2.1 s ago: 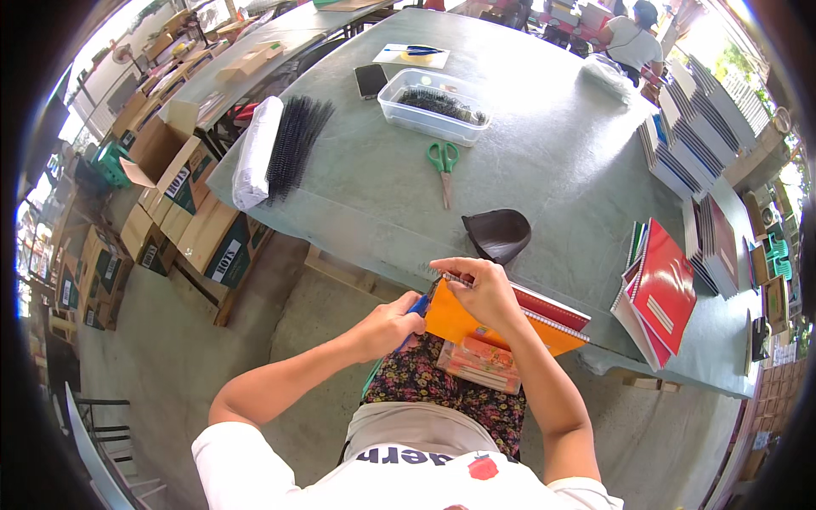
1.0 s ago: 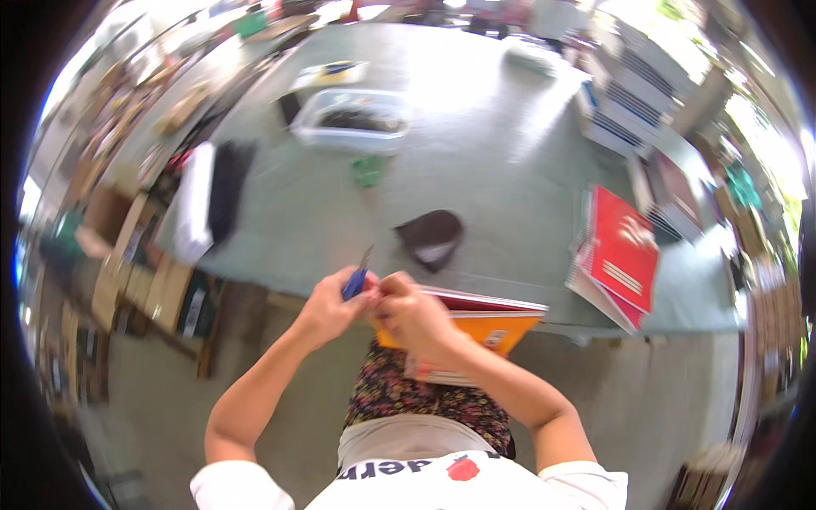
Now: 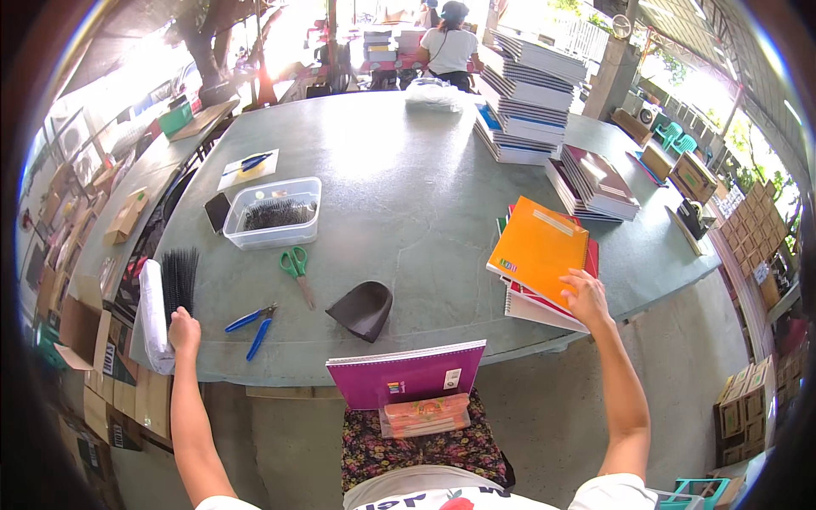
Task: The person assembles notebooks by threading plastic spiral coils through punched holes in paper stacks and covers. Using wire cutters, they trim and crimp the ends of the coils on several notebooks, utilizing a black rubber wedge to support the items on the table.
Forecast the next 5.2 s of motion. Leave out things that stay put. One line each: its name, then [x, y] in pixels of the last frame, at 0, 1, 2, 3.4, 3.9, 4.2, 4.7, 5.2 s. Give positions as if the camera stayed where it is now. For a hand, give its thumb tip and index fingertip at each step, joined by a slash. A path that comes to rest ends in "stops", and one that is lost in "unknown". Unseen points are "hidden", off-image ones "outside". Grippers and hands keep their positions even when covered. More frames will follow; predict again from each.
purple notebook: [408, 376] [430, 367] [432, 369] [437, 373] [437, 372] [433, 371] [425, 372] [417, 374]
black rubber wedge: [362, 310] [362, 310] [362, 310] [362, 310] [362, 310] [362, 310] [352, 293] [350, 412]
black plastic spiral coil: hidden hidden [276, 419] [300, 404] [306, 376] stops
left hand: [186, 318]/[178, 316] [236, 367]/[241, 354] [327, 376]/[324, 377] [329, 378]/[330, 389] [320, 377]/[315, 369] [321, 369]/[312, 360] [334, 299]/[319, 259] [334, 404]/[343, 389]
right hand: [561, 290]/[559, 275] [347, 372]/[345, 353] [341, 369]/[336, 359] [339, 380]/[334, 372] [340, 374]/[338, 363] [336, 373]/[339, 366] [366, 369]/[365, 354] [392, 369]/[398, 363]

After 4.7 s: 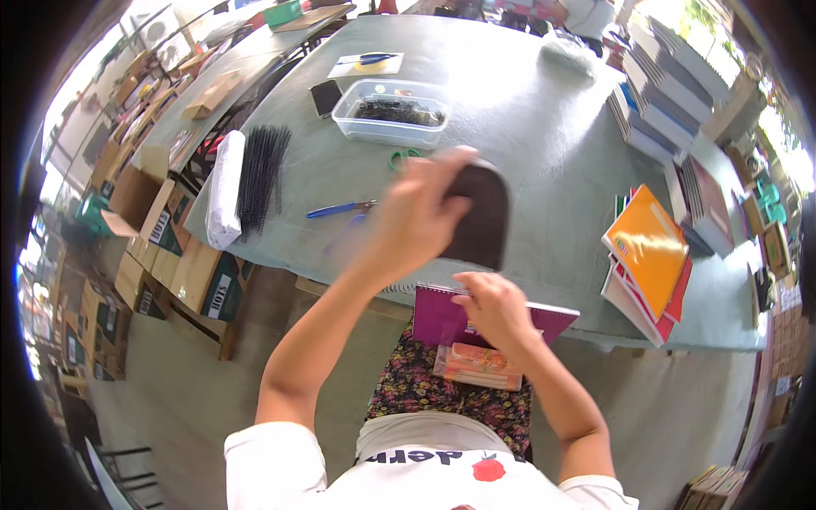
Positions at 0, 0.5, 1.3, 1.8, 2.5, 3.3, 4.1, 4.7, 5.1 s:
black rubber wedge: [477, 214] [419, 339] [426, 335] [424, 316] [441, 313] [460, 293] [490, 337] [513, 346] [502, 370]
black plastic spiral coil: [395, 288] [395, 289] [398, 290] [407, 282] [398, 288] [453, 292] [466, 289] [463, 301] [483, 301]
left hand: [457, 213]/[456, 165] [408, 326]/[425, 313] [420, 310]/[430, 296] [409, 298]/[419, 286] [426, 301]/[438, 284] [463, 293]/[478, 281] [488, 313]/[504, 304] [518, 331]/[534, 327] [530, 332]/[548, 323]
right hand: [455, 299]/[460, 283] [481, 308]/[489, 304] [478, 312]/[486, 304] [470, 307]/[479, 303] [472, 310]/[476, 303] [540, 322]/[534, 317] [533, 319]/[528, 316] [553, 314]/[522, 319] [564, 311]/[527, 320]

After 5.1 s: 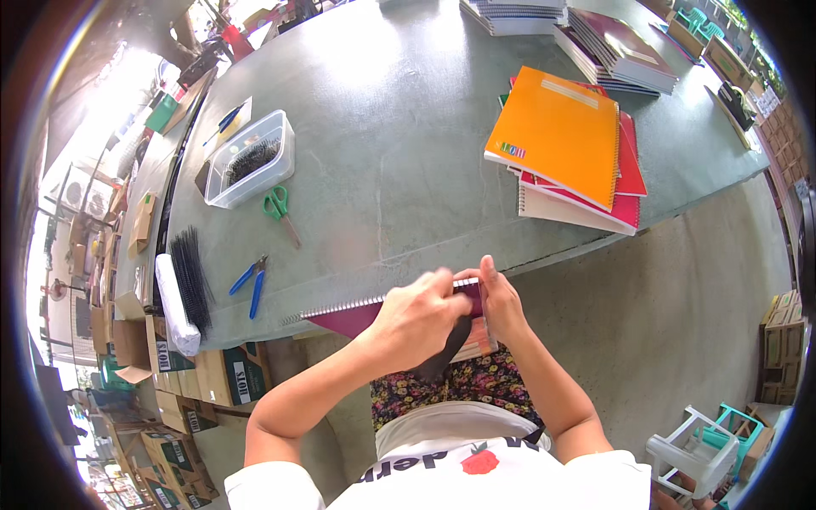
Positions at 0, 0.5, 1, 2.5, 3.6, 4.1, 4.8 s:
blue-handled wire cutters: [252, 282] [252, 282] [252, 282] [308, 352] [306, 338] [311, 340] [243, 278]
black rubber wedge: [444, 349] [376, 246] stops
black plastic spiral coil: [370, 301] [383, 303] [372, 303] [365, 292] [379, 295] [392, 293] [404, 289]
left hand: [444, 303]/[457, 286] [423, 307]/[415, 299] [466, 296]/[467, 279] [322, 353]/[332, 339] [320, 347]/[324, 346] [331, 345]/[328, 337] [261, 277]/[243, 267]
right hand: [480, 259]/[448, 286] [454, 299]/[447, 279] [459, 300]/[448, 292] [321, 312]/[300, 304] [321, 320]/[307, 316] [325, 311]/[324, 297] [421, 294]/[409, 281]

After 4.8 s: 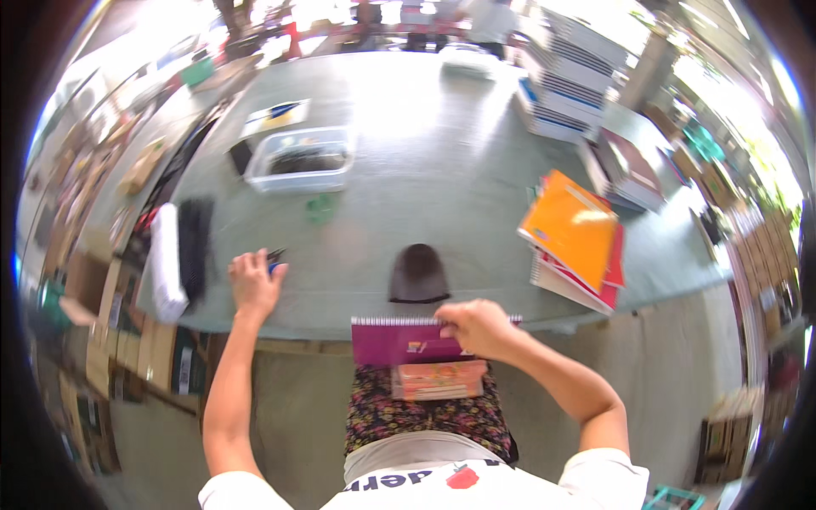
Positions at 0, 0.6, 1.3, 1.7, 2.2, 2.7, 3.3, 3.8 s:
purple notebook: [427, 340] [624, 166] [587, 216] [590, 225] stops
black plastic spiral coil: [431, 321] [631, 139] [620, 221] [624, 234] stops
orange wrapped pack of booklets: [439, 380] [444, 370] [317, 228] [325, 210] [300, 225] stops
left hand: [285, 268]/[269, 251] [429, 389]/[438, 361] [302, 229]/[296, 201] [323, 230]/[324, 202] [369, 272]/[371, 254] [436, 252]/[431, 232] [463, 258]/[449, 240] [419, 175]/[404, 152]
right hand: [453, 327]/[445, 314] [656, 187]/[657, 165] [570, 230]/[567, 229] [594, 434]/[573, 435] [612, 435]/[574, 464] [655, 305]/[647, 265] [612, 302]/[605, 315] [614, 304]/[602, 306]

